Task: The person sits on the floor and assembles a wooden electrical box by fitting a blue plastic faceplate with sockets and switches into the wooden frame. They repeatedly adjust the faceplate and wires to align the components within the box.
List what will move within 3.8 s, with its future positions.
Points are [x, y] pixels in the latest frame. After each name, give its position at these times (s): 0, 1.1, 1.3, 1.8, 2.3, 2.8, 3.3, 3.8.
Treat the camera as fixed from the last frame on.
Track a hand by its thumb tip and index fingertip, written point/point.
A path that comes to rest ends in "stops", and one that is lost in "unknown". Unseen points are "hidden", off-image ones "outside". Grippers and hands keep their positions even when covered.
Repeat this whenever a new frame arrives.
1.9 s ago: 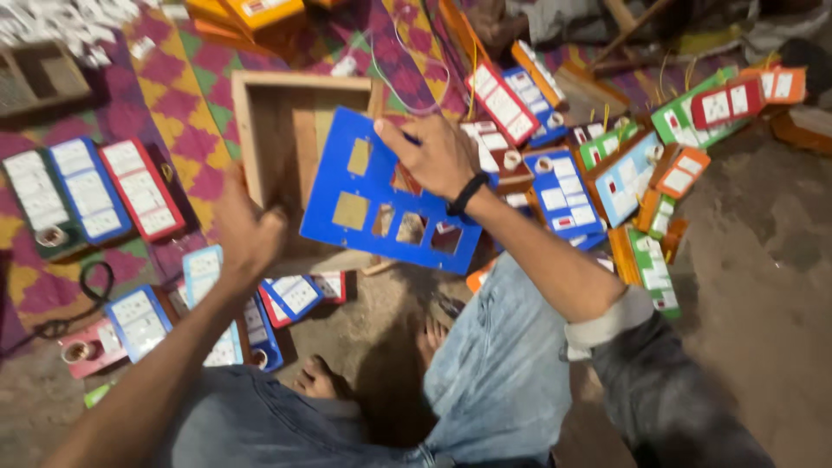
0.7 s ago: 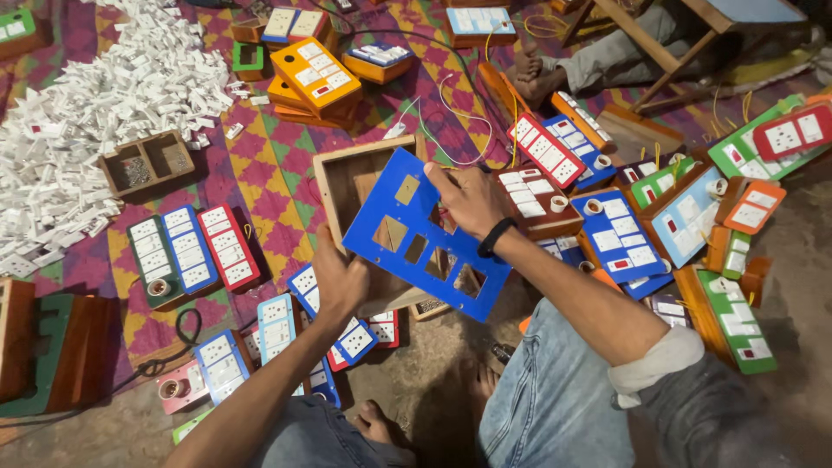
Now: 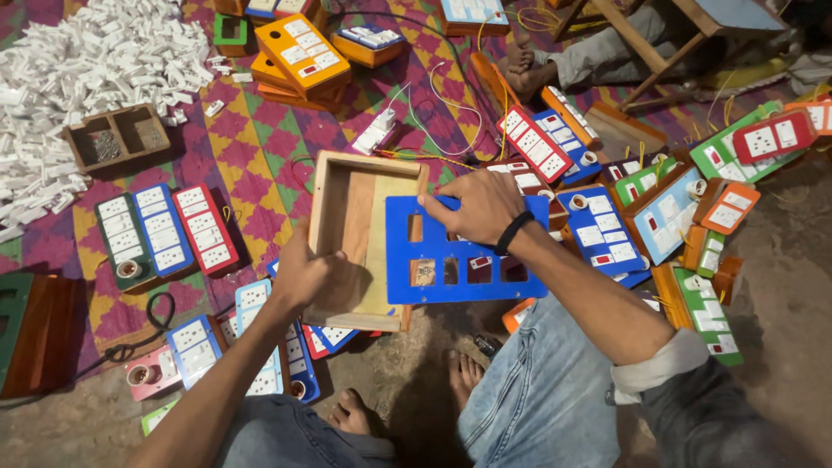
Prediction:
open wooden box: [364, 242] [371, 241] [374, 241] [336, 213] [340, 216] [347, 223] stops
blue plastic faceplate with cutouts: [468, 248] [473, 247] [478, 245] [416, 177] [420, 187] [428, 202] [442, 190] [453, 178]
left hand: [342, 251]/[323, 211] [355, 252]/[343, 229] [357, 252]/[345, 230] [309, 244]/[302, 226] [309, 246]/[303, 224] [316, 250]/[308, 228] [318, 258]/[316, 230] [310, 249]/[314, 227]
right hand: [420, 200]/[440, 213] [434, 198]/[447, 200] [437, 198]/[451, 196] [438, 181]/[460, 137] [431, 201]/[449, 144] [433, 221]/[464, 159] [445, 207]/[465, 142] [459, 195]/[476, 129]

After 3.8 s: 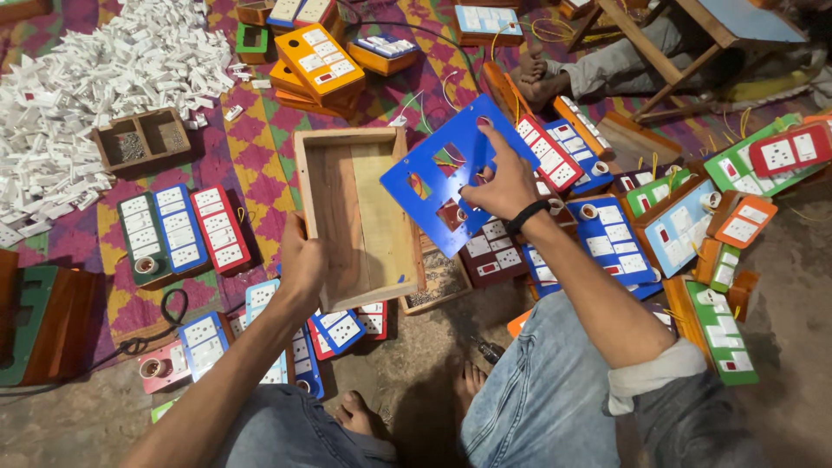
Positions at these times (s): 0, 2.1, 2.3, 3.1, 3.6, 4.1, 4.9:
open wooden box: [360, 216] [390, 203] [387, 197] [349, 226] [347, 205] [334, 183] [417, 208]
blue plastic faceplate with cutouts: [459, 174] [472, 147] [477, 132] [472, 161] [459, 158] [441, 160] [478, 148]
left hand: [317, 238]/[322, 217] [397, 265]/[404, 231] [379, 237]/[379, 229] [348, 229]/[310, 207] [338, 216]/[299, 198] [336, 200]/[291, 186] [354, 236]/[346, 203]
right hand: [464, 191]/[483, 127] [463, 173]/[471, 107] [480, 156]/[505, 82] [468, 190]/[477, 111] [458, 176]/[479, 99] [441, 180]/[475, 108] [477, 171]/[497, 95]

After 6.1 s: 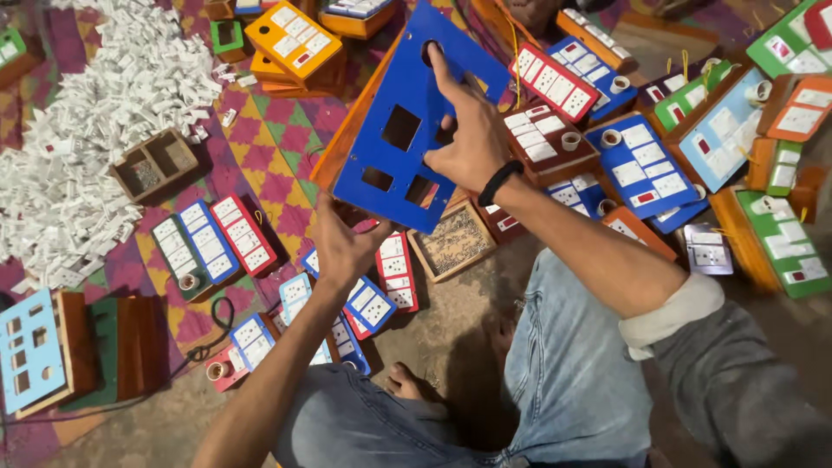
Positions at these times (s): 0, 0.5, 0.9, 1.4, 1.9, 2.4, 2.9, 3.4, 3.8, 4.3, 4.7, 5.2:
open wooden box: [380, 140] [395, 129] [387, 116] [349, 67] [392, 115] [406, 219] [403, 242] [401, 242] [399, 230] [400, 217] [396, 221] [393, 228]
blue plastic faceplate with cutouts: [421, 120] [435, 117] [425, 106] [387, 116] [406, 117] [430, 125] [426, 149] [429, 144] [430, 139] [428, 132] [441, 125] [427, 134]
left hand: [397, 216]/[352, 191] [403, 208]/[358, 192] [401, 198]/[353, 185] [294, 152]/[350, 132] [382, 191]/[340, 152] [363, 210]/[331, 185] [374, 214]/[342, 186] [375, 215]/[345, 184] [365, 203]/[333, 177] [355, 200]/[329, 163] [364, 219]/[338, 162] [349, 218]/[325, 166]
right hand: [431, 149]/[434, 40] [442, 142]/[447, 39] [433, 134]/[443, 32] [405, 134]/[411, 38] [413, 132]/[420, 35] [438, 149]/[404, 68] [441, 171]/[392, 94] [445, 169]/[399, 94] [444, 170]/[411, 80] [434, 161]/[419, 74] [439, 154]/[422, 75] [438, 163]/[420, 77]

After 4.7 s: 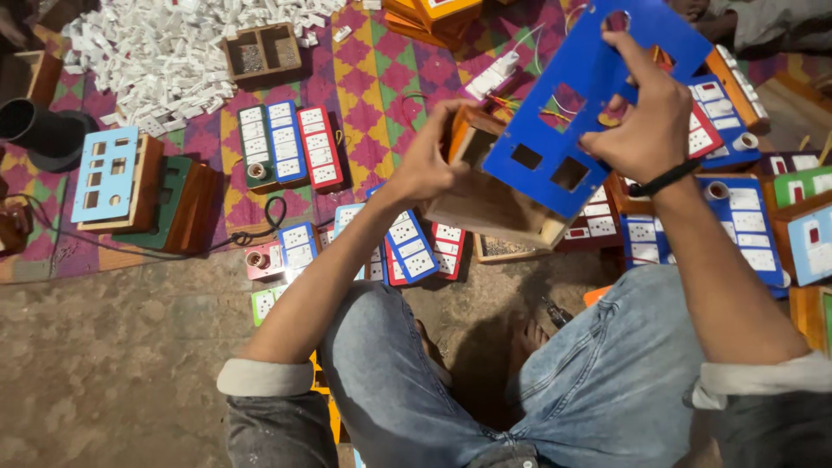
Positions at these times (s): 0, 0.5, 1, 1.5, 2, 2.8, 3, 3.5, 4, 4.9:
open wooden box: [504, 179] [497, 185] [490, 181] [466, 149] [485, 144] [489, 142] [494, 138] [514, 129] [525, 134] [509, 112]
blue plastic faceplate with cutouts: [595, 101] [575, 106] [565, 110] [526, 119] [502, 136] [494, 141] [498, 136] [517, 125] [533, 131] [530, 136]
left hand: [474, 166]/[477, 101] [460, 159]/[462, 100] [451, 160]/[445, 97] [455, 126]/[421, 80] [457, 132]/[435, 83] [458, 125]/[440, 84] [460, 139]/[444, 90] [490, 163]/[455, 80] [490, 210]/[466, 112] [477, 186]/[464, 120]
right hand: [577, 130]/[604, 43] [572, 139]/[598, 45] [562, 147]/[601, 37] [527, 151]/[578, 60] [519, 160]/[572, 81] [510, 161]/[557, 93] [514, 163]/[560, 85] [531, 154]/[574, 76] [543, 160]/[589, 72] [539, 163]/[569, 85]

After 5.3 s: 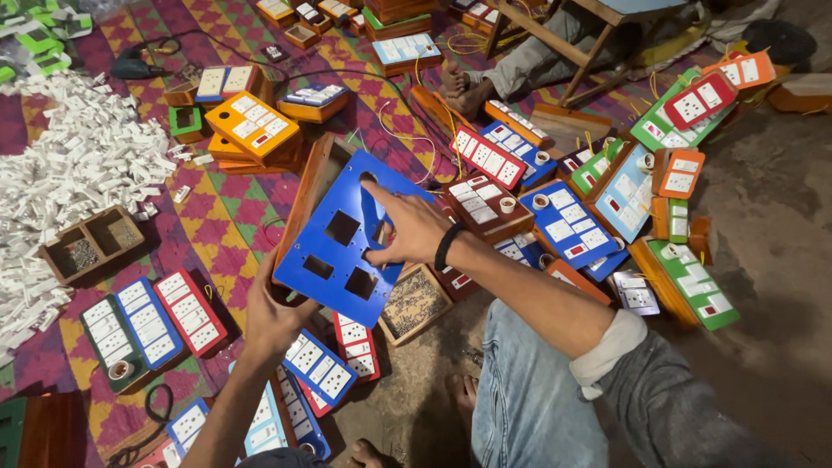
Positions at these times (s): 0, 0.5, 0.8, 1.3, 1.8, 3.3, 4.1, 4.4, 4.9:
open wooden box: [330, 224] [338, 231] [375, 297] [376, 300] [366, 292] [366, 324] [343, 310] [354, 306] [356, 276]
blue plastic faceplate with cutouts: [355, 237] [359, 229] [387, 224] [387, 233] [378, 250] [390, 311] [357, 298] [372, 293] [369, 260]
left hand: [330, 295]/[296, 243] [329, 304]/[308, 246] [346, 329]/[333, 263] [345, 332]/[326, 266] [342, 324]/[316, 272] [333, 308]/[324, 279] [318, 301]/[291, 287] [312, 298]/[301, 277] [321, 277]/[302, 254]
right hand: [372, 261]/[366, 183] [381, 253]/[363, 169] [405, 245]/[364, 172] [404, 254]/[365, 180] [395, 265]/[373, 188] outside outside [422, 209]/[422, 184] [382, 290]/[370, 252]

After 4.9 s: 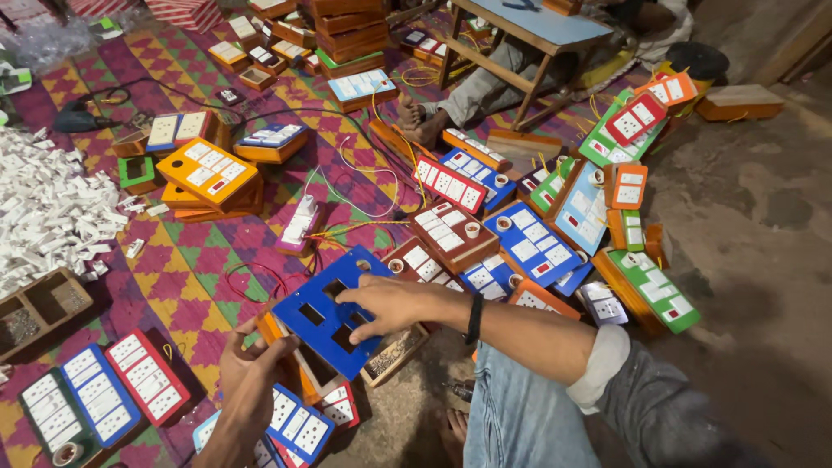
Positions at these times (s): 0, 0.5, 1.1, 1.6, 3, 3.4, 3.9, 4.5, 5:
open wooden box: [328, 331] [363, 355] [376, 382] [376, 387] [377, 379] [367, 360] stops
blue plastic faceplate with cutouts: [341, 312] [371, 266] [342, 272] [337, 274] [380, 293] [379, 291] [376, 287] stops
left hand: [290, 338]/[268, 314] [301, 350]/[288, 311] [333, 382]/[335, 345] [325, 377]/[320, 339] [330, 377]/[335, 341] [341, 388]/[316, 323] [333, 376]/[314, 319] [342, 389]/[325, 325] [338, 385]/[324, 323]
right hand: [357, 343]/[341, 303] [390, 303]/[368, 280] [390, 303]/[355, 300] [382, 294]/[345, 290] [397, 319]/[369, 286] [395, 323]/[370, 293] [394, 318]/[381, 263] [392, 313]/[371, 267] [388, 312]/[366, 260]

